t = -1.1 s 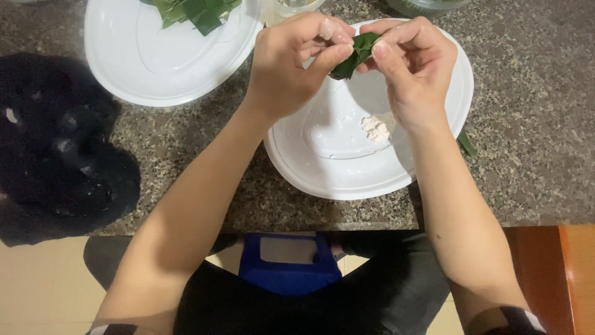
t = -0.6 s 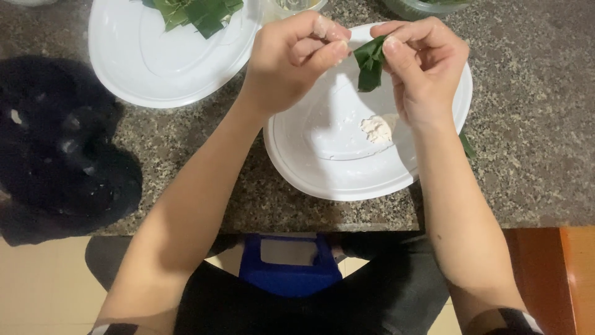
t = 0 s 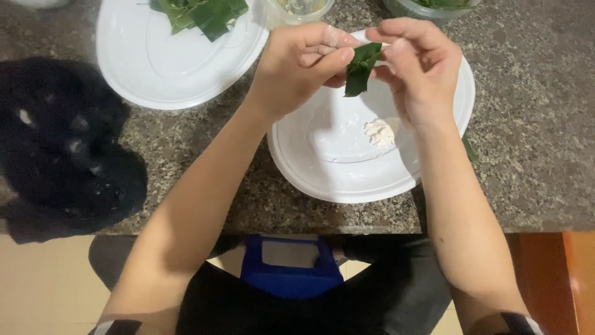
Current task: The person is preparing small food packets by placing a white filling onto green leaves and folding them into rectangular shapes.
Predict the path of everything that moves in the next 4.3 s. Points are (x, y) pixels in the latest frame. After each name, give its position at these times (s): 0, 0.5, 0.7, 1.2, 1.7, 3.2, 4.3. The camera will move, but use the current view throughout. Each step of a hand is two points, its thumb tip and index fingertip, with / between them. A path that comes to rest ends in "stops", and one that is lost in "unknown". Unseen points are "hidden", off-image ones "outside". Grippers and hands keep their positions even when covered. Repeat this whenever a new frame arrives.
folded green leaf packet: (361, 68) (152, 9) (169, 28) (184, 32) (181, 28) stops
left hand: (350, 53)/(358, 51) outside (137, 18)/(162, 24) (147, 35)/(174, 37) outside (347, 84)/(352, 80) (316, 84)/(338, 79)
right hand: (389, 43)/(384, 29) (434, 14)/(417, 11) (432, 13)/(414, 13) (433, 14)/(414, 14) (423, 18)/(415, 14) (350, 89)/(358, 65) (447, 9)/(447, 11)

